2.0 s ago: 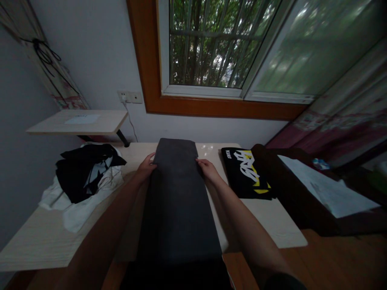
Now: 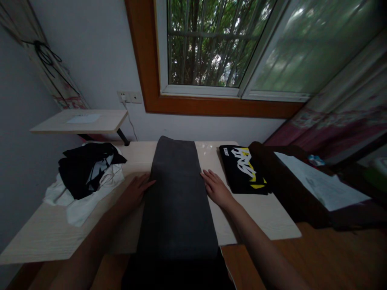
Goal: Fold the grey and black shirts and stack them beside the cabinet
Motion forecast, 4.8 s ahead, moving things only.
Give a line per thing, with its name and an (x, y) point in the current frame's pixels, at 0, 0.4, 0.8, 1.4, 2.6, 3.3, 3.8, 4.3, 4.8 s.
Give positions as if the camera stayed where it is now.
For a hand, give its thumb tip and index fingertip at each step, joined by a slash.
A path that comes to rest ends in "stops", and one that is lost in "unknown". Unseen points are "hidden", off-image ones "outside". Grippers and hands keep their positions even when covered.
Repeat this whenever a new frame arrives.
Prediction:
dark grey shirt: (177, 192) (177, 192) (177, 192) (177, 193) (175, 184) (176, 180) stops
left hand: (143, 190)/(154, 182) (145, 204)/(158, 194) (150, 204)/(162, 200) (146, 207)/(158, 200) (147, 200)/(158, 194) (150, 190)/(156, 179) (149, 189)/(154, 177) stops
right hand: (207, 184)/(201, 174) (208, 195)/(199, 184) (206, 201)/(198, 197) (207, 200)/(198, 196) (206, 194)/(195, 190) (200, 185)/(194, 182) stops

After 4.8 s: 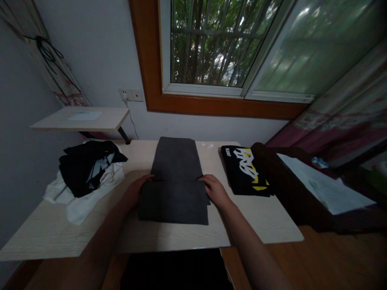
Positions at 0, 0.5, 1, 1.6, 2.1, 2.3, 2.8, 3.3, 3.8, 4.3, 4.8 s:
dark grey shirt: (176, 179) (175, 181) (176, 176) (175, 174) (176, 189) (176, 190) (175, 185) (176, 183) (176, 199) (176, 198) (176, 185)
left hand: (149, 189)/(153, 177) (147, 194)/(154, 182) (145, 179)/(149, 177) (155, 181)/(148, 164) (150, 195)/(146, 175) (150, 184)/(143, 169) (150, 167)/(145, 153) (158, 174)/(149, 159) (152, 194)/(152, 171) (152, 176)/(148, 162) (155, 154)/(148, 146)
right hand: (202, 184)/(196, 182) (204, 192)/(196, 180) (202, 178)/(198, 177) (198, 179)/(201, 169) (202, 196)/(203, 188) (198, 182)/(202, 180) (202, 164)/(203, 167) (199, 172)/(202, 162) (199, 193)/(199, 182) (197, 172)/(201, 176) (200, 153)/(201, 155)

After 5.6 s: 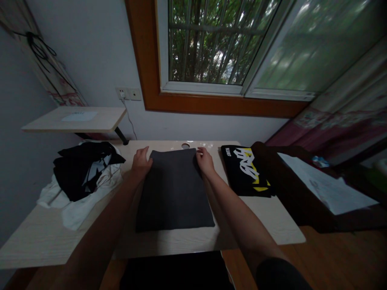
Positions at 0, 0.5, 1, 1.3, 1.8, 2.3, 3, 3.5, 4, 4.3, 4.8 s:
dark grey shirt: (175, 187) (174, 187) (174, 187) (174, 187) (174, 187) (173, 174) stops
left hand: (151, 158)/(150, 147) (170, 171)/(170, 162) (150, 176)/(150, 166) (145, 188)/(144, 177) (151, 188)/(144, 173) (152, 175)/(149, 161) (161, 195)/(165, 182) (149, 200)/(151, 185) (138, 193)/(138, 181) (145, 200)/(142, 183) (141, 202)/(140, 190)
right hand: (198, 153)/(197, 148) (177, 165)/(179, 157) (194, 170)/(198, 162) (199, 180)/(200, 169) (200, 187)/(201, 175) (197, 172)/(196, 163) (176, 194)/(174, 180) (191, 203)/(190, 186) (205, 190)/(201, 184) (203, 194)/(200, 186) (202, 202)/(201, 189)

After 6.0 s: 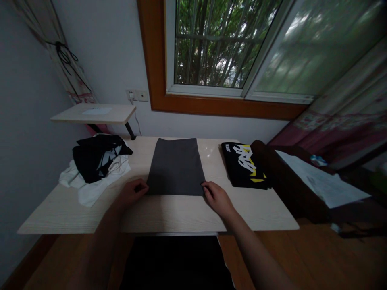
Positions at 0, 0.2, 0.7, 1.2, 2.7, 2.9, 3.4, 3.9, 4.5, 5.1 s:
dark grey shirt: (177, 166) (177, 167) (177, 168) (177, 168) (178, 179) stops
left hand: (148, 188)/(146, 190) (148, 189)/(146, 192) (148, 187)/(150, 187) (149, 189)/(151, 184) (160, 173)/(163, 166) (171, 164)/(173, 157) (170, 156)/(167, 148) (165, 155)/(162, 149) (152, 165)/(149, 158) (161, 169)/(153, 159)
right hand: (206, 189)/(201, 186) (208, 190)/(202, 188) (207, 186)/(202, 182) (206, 186)/(202, 181) (199, 171)/(194, 166) (184, 163)/(181, 156) (182, 155)/(185, 147) (194, 155)/(198, 148) (205, 166)/(204, 160) (199, 169)/(201, 164)

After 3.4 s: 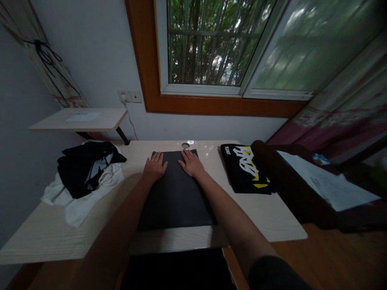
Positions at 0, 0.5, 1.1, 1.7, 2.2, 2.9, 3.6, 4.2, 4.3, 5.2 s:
dark grey shirt: (176, 188) (176, 188) (176, 188) (176, 187) (176, 187) (170, 160) (172, 187) stops
left hand: (167, 163)/(163, 154) (160, 162)/(158, 154) (147, 174)/(144, 166) (156, 178)/(147, 167) (158, 176)/(150, 162) (149, 175)/(139, 154) (149, 182)/(140, 169) (151, 176)/(142, 164) (151, 176)/(142, 163) (170, 182)/(173, 171)
right hand: (179, 161)/(182, 152) (192, 160)/(196, 152) (204, 173)/(203, 166) (198, 177)/(200, 170) (201, 176)/(203, 167) (201, 176)/(202, 160) (198, 178)/(201, 165) (200, 176)/(202, 166) (201, 174)/(203, 164) (174, 181)/(174, 169)

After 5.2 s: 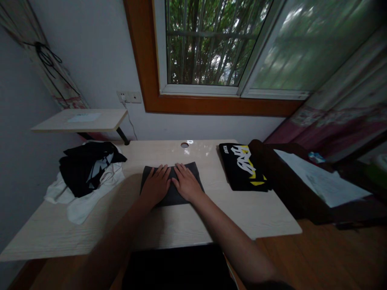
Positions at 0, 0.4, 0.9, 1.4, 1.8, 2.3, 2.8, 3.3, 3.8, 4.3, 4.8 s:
left hand: (169, 180)/(173, 169) (162, 174)/(163, 166) (149, 172)/(152, 166) (141, 170)/(143, 164) (145, 173)/(145, 164) (145, 173)/(144, 164) (144, 174)/(142, 164) (144, 173)/(144, 164) (142, 171)/(144, 165) (145, 174)/(149, 167) (146, 175)/(150, 170)
right hand: (173, 179)/(174, 168) (182, 176)/(186, 164) (190, 176)/(194, 165) (198, 178)/(198, 168) (200, 179)/(196, 168) stops

